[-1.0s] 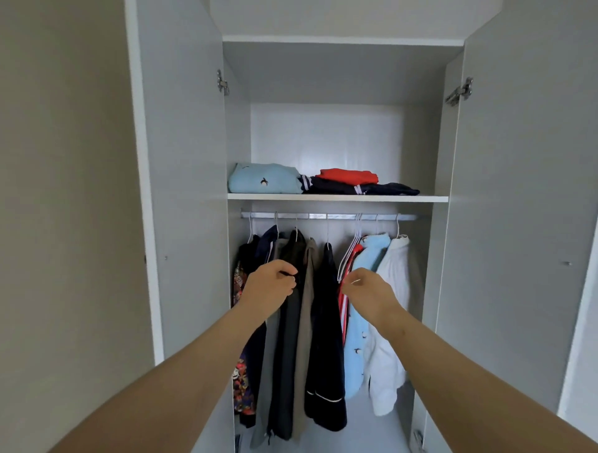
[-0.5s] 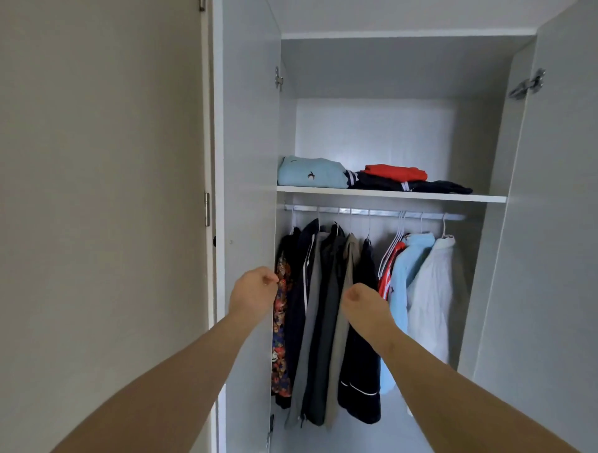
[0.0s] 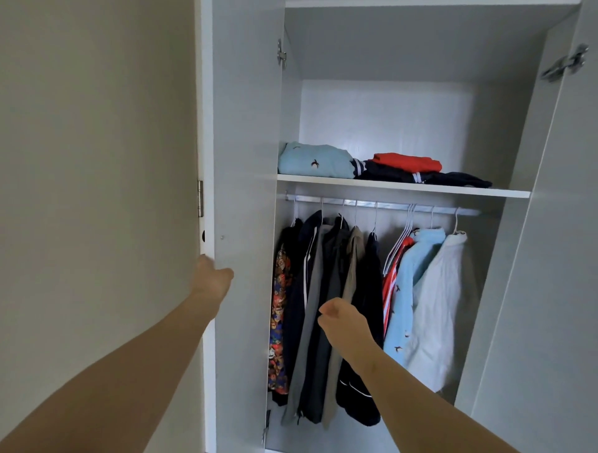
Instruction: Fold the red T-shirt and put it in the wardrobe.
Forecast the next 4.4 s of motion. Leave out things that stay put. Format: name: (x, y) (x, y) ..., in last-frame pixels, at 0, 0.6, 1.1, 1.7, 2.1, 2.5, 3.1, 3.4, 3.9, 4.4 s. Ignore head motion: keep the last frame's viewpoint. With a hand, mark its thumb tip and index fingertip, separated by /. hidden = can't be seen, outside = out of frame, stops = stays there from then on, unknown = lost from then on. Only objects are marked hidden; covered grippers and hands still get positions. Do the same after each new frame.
white wardrobe door with black knob: (241, 224) (316, 216) (327, 211) (313, 202) stops
white wardrobe door with black knob: (556, 262) (556, 262) (556, 262) (556, 262) (556, 262) (556, 262) outside outside (481, 208) (452, 204)
left hand: (229, 273)/(223, 265) (360, 276)/(353, 251) (399, 264)/(388, 232) (402, 249)/(399, 232) (501, 240)/(507, 235) outside (587, 264)/outside (521, 237)/(535, 233) (394, 216)/(401, 208) (396, 232)/(382, 201)
right hand: (324, 312)/(319, 304) (414, 290)/(405, 284) (453, 276)/(445, 272) (435, 254)/(430, 252) (526, 253)/(518, 249) outside outside outside (443, 232)/(441, 238) (408, 217)/(408, 224)

